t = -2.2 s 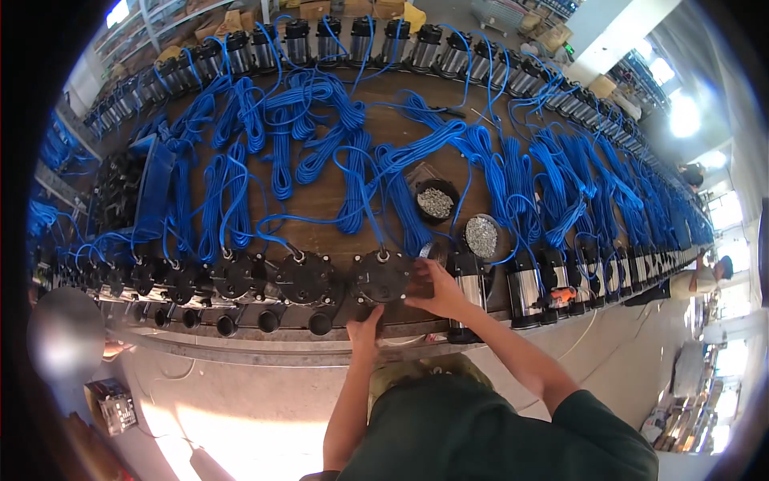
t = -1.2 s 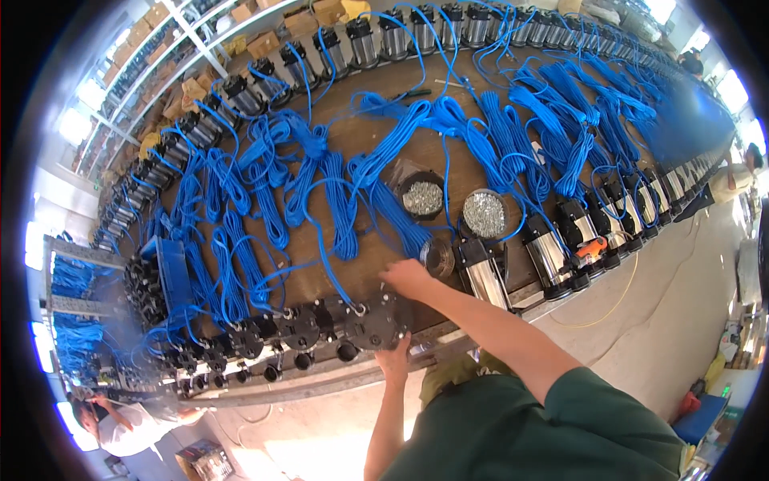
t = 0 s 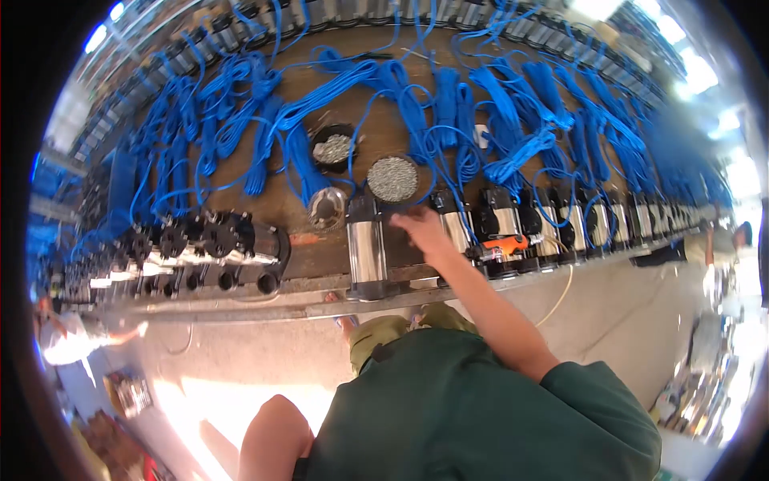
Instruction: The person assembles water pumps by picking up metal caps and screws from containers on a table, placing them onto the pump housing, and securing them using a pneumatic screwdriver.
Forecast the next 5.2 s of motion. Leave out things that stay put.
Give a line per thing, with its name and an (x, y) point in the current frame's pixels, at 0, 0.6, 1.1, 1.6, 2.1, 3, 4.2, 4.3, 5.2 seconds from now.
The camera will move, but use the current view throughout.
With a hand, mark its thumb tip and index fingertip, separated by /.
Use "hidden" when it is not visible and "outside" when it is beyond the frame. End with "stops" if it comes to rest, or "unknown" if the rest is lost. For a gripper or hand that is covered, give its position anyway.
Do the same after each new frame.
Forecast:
steel water pump with black top: (367, 249) (367, 249) (370, 248) (368, 243) (449, 294) (467, 314) (439, 296) stops
round black cover plate: (406, 224) (455, 140) (450, 140) (450, 140) (450, 140) (450, 140) (458, 142) (461, 143) (444, 289)
round bowl full of small screws: (392, 179) (392, 179) (392, 179) (392, 179) (401, 208) stops
right hand: (396, 216)/(407, 211) (440, 161)/(454, 140) (365, 308)/(366, 274) (372, 293)/(373, 278) (530, 293)/(505, 290) (541, 282)/(514, 286) (455, 166)/(455, 144) (458, 164)/(458, 145) (462, 285)/(466, 263)

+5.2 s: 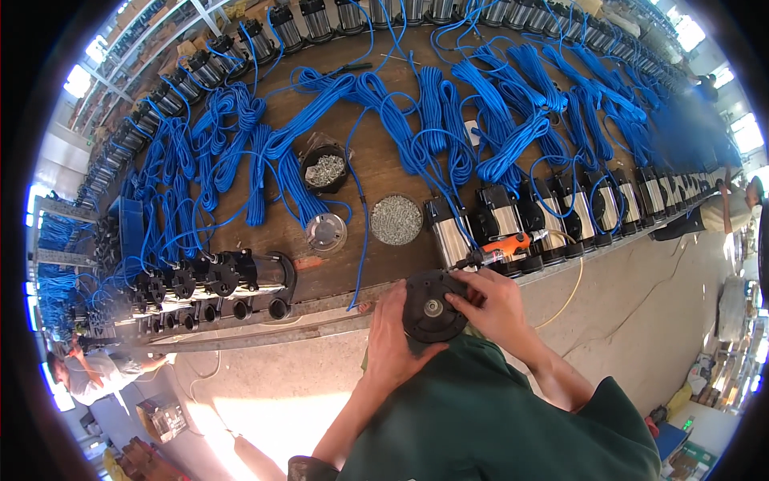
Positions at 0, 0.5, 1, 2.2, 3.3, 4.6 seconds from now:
orange pneumatic screwdriver: (506, 247) (506, 247) (506, 247) (529, 237) (638, 341) (620, 340)
left hand: (441, 342)/(404, 287) (444, 340)/(405, 288) (443, 341)/(406, 296) (407, 223)/(410, 208) (371, 207)/(381, 210) (387, 215)/(383, 216)
right hand: (455, 299)/(457, 276) (454, 296)/(458, 275) (454, 295)/(455, 276) (514, 235)/(510, 243) (614, 337)/(627, 288) (582, 335)/(598, 302)

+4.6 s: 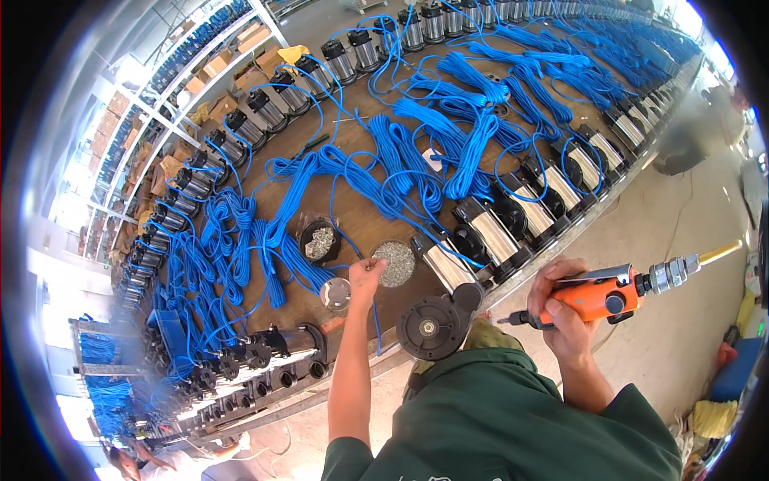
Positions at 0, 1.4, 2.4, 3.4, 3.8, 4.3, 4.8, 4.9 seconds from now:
orange pneumatic screwdriver: (591, 298) (496, 277) (466, 300) (434, 323) (428, 328) (426, 332) (410, 333) (404, 339)
handful of small screws: (371, 266) (417, 314) (393, 346) (403, 353) (403, 352) (403, 351) (396, 330) (396, 330)
left hand: (383, 262)/(381, 264) (430, 308)/(435, 303) (414, 335)/(411, 340) (390, 351)/(393, 352) (388, 348)/(397, 351) (393, 346)/(401, 350) (419, 344)/(398, 323) (420, 343)/(398, 322)
right hand: (549, 307)/(553, 271) (459, 286)/(459, 258) (443, 310)/(436, 291) (425, 334)/(415, 303) (416, 339)/(409, 309) (411, 341)/(408, 317) (400, 338)/(391, 323) (398, 342)/(387, 329)

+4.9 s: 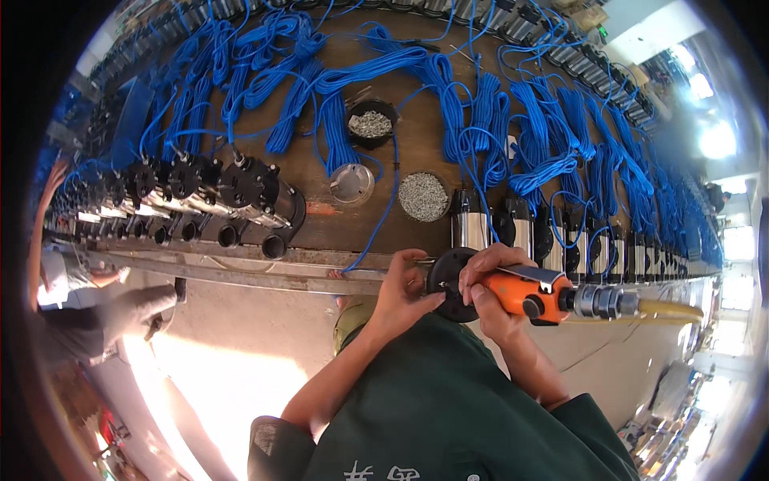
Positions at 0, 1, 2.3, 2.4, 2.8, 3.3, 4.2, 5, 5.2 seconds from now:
orange pneumatic screwdriver: (526, 293) (587, 290) (600, 304) (614, 304) (620, 295) (572, 257) (556, 267) (609, 304) (605, 301)
handful of small screws: (421, 266) (381, 287) (447, 266) (465, 277) (474, 264) (482, 238) hidden (459, 290) (455, 308)
left hand: (440, 294)/(427, 259) (378, 268)/(385, 262) (442, 260)/(449, 267) (453, 267)/(462, 271) (466, 255)/(474, 265) (492, 241)/(477, 255) (413, 232)/(414, 225) (443, 286)/(452, 285) (445, 303)/(452, 302)
right hand: (473, 287)/(483, 268) (547, 280)/(564, 255) (553, 293)/(574, 269) (573, 295)/(589, 267) (587, 286)/(597, 258) (530, 249)/(542, 227) (512, 252)/(522, 223) (558, 301)/(579, 268) (561, 308)/(572, 274)

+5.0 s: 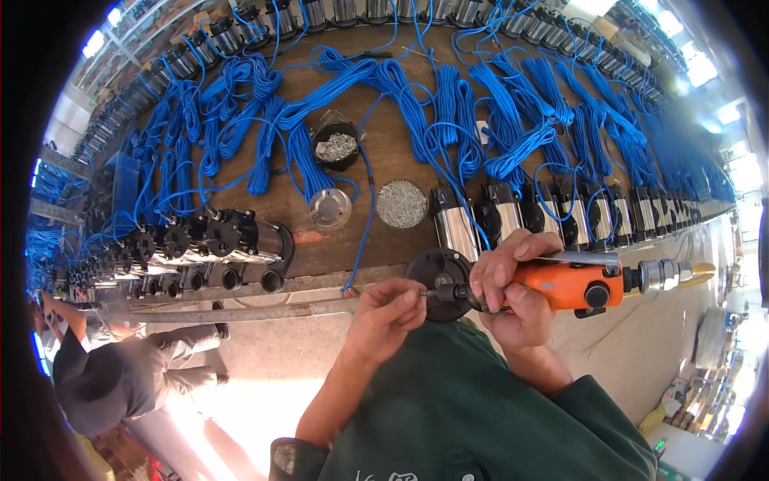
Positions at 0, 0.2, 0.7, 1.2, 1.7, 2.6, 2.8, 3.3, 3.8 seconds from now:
orange pneumatic screwdriver: (571, 284) (569, 280) (507, 313) (496, 320) (544, 299) (546, 262) (516, 238) (489, 236) (533, 248)
handful of small screws: (427, 292) (428, 310) (421, 316) (423, 312) (425, 293) (429, 256) (428, 250) hidden hidden
left hand: (409, 292)/(419, 288) (416, 307)/(425, 305) (435, 317)/(433, 301) (426, 313)/(427, 298) (367, 285)/(376, 274) (416, 243)/(429, 255) (418, 236)/(430, 249) (426, 272)/(426, 241) (366, 260)/(368, 248)
right hand: (509, 291)/(525, 250) (516, 297)/(522, 258) (458, 316)/(462, 294) (447, 323)/(443, 302) (485, 299)/(498, 264) (491, 256)/(503, 226) (464, 240)/(471, 214) (440, 245)/(442, 223) (480, 251)/(487, 215)

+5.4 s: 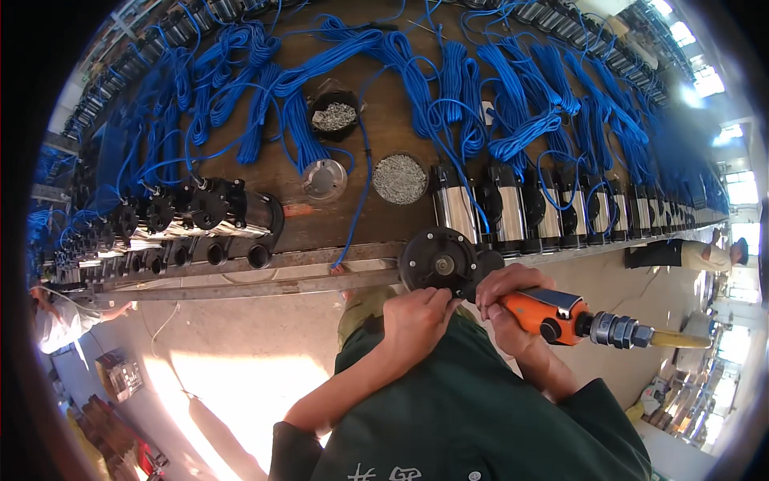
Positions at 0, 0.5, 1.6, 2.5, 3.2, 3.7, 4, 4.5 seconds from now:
steel water pump with black top: (446, 265) (446, 265) (456, 265) (483, 264) stops
round black cover plate: (442, 263) (442, 263) (443, 263) (459, 260) hidden hidden hidden hidden
round shiny metal cap: (323, 180) (323, 180) (323, 180) (340, 171) (453, 260) (450, 269) (453, 266) (451, 262)
orange pneumatic screwdriver: (543, 314) (531, 314) (598, 300) (602, 307) (591, 283) (591, 281) (587, 280) (585, 279)
left hand: (452, 304)/(448, 297) (451, 301)/(444, 303) (446, 300)/(438, 295) (331, 179)/(319, 171) (454, 300)/(447, 222) (451, 301)/(442, 233) (453, 300)/(443, 229) (443, 273)/(415, 206)
right hand: (490, 305)/(497, 288) (484, 311)/(481, 292) (565, 290)/(578, 267) (576, 298)/(586, 277) (562, 280)/(568, 257) (561, 279)/(568, 256) stops

